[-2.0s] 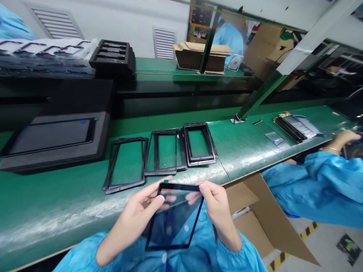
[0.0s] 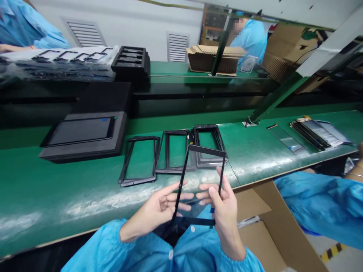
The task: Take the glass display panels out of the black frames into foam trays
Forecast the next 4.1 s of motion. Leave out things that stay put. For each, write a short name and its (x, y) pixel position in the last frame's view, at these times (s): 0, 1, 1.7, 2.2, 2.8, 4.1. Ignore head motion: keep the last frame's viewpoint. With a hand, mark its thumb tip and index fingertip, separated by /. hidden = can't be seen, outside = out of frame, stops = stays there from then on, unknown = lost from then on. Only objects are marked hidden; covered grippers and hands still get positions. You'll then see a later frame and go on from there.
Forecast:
glass panel in black frame: (200, 186) (199, 186) (197, 183) (195, 191) (195, 196) (171, 219)
left hand: (179, 204)/(186, 182) (181, 214)/(184, 177) (169, 181)/(177, 170) (159, 182)/(169, 181) (174, 186)/(183, 177) (159, 183)/(166, 176)
right hand: (209, 184)/(218, 169) (205, 186)/(216, 168) (204, 185)/(212, 172) (202, 198)/(205, 187) (194, 206)/(198, 193) (198, 184)/(194, 177)

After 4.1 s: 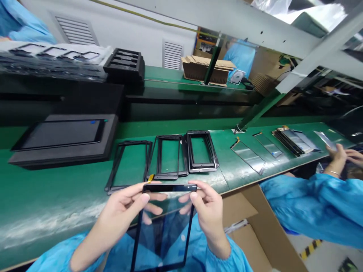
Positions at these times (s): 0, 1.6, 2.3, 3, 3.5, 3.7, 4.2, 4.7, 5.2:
glass panel in black frame: (164, 227) (83, 108) stops
black plastic frame: (166, 157) (166, 157) (168, 178) (181, 212) (184, 212) (184, 212) (184, 206) (183, 222) (179, 222)
glass display panel: (248, 156) (246, 158) (240, 194) (192, 212) (188, 210) (187, 211) (186, 207) (184, 222) (179, 223)
left hand: (153, 190)/(159, 183) (128, 128)/(126, 125) (152, 154)/(153, 144) (162, 189)/(166, 173) (165, 192)/(167, 173) (166, 190)/(166, 172) (165, 187)/(165, 169) (166, 200)/(169, 183) (174, 209)/(178, 184)
right hand: (192, 189)/(188, 183) (240, 163)/(239, 160) (248, 195)/(259, 184) (201, 202)/(206, 183) (198, 202)/(206, 183) (197, 203)/(206, 183) (196, 203)/(204, 184) (208, 184)/(202, 181) (193, 193)/(191, 188)

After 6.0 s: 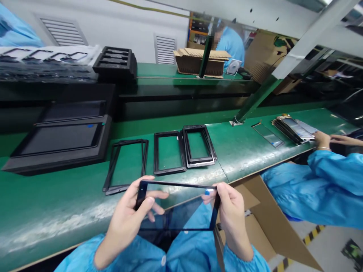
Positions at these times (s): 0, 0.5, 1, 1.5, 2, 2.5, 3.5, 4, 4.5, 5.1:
black plastic frame: (177, 206) (177, 210) (173, 217) (174, 216) (178, 221) (181, 205) (185, 185) (188, 186) (180, 194) (177, 198)
glass display panel: (177, 206) (177, 210) (173, 217) (174, 216) (178, 221) (181, 205) (185, 185) (188, 186) (184, 194) (177, 198)
left hand: (155, 191)/(149, 179) (165, 195)/(171, 179) (179, 199)/(187, 191) (172, 190)/(179, 182) (167, 195)/(174, 188) (161, 187)/(162, 177) (166, 193)/(173, 183) (170, 215)/(176, 184) (169, 225)/(175, 186) (156, 184)/(166, 171)
right hand: (217, 182)/(209, 191) (206, 191)/(205, 188) (200, 195)/(197, 192) (205, 186)/(193, 182) (209, 185)/(198, 193) (219, 181)/(207, 178) (192, 185)/(201, 167) (194, 185)/(207, 167) (191, 186)/(201, 169) (187, 192)/(198, 173)

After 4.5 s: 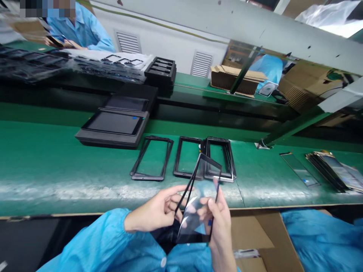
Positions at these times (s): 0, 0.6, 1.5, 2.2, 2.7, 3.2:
black plastic frame: (196, 199) (193, 202) (212, 201) (202, 204) (205, 209) (196, 216)
glass display panel: (200, 200) (193, 202) (212, 201) (202, 204) (205, 209) (196, 216)
left hand: (182, 225)/(193, 189) (180, 182)/(187, 173) (183, 185)/(186, 183) (190, 188)/(196, 185) (190, 202)/(198, 205) (182, 207)/(189, 197)
right hand: (209, 195)/(219, 182) (205, 199)/(215, 185) (206, 210)/(210, 201) (195, 212)/(196, 203) unknown

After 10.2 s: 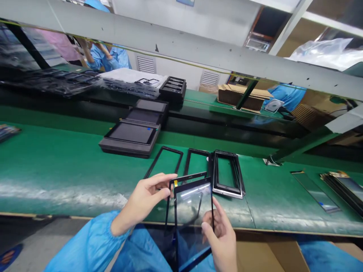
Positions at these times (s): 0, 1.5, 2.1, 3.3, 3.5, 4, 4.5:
black plastic frame: (187, 215) (191, 222) (190, 232) (189, 235) (190, 232) (188, 217) (188, 218)
glass display panel: (195, 223) (191, 222) (190, 232) (189, 235) (190, 232) (188, 217) (188, 218)
left hand: (174, 190)/(177, 177) (179, 198)/(181, 184) (180, 205)/(179, 192) (177, 204)/(179, 195) (183, 214)/(193, 196) (174, 192)/(172, 184) (173, 194)/(168, 185)
right hand: (205, 219)/(212, 199) (215, 211)/(222, 193) (215, 202)/(212, 198) (213, 206)/(210, 202) (203, 208)/(202, 201) (227, 205)/(218, 209) (225, 205)/(219, 215)

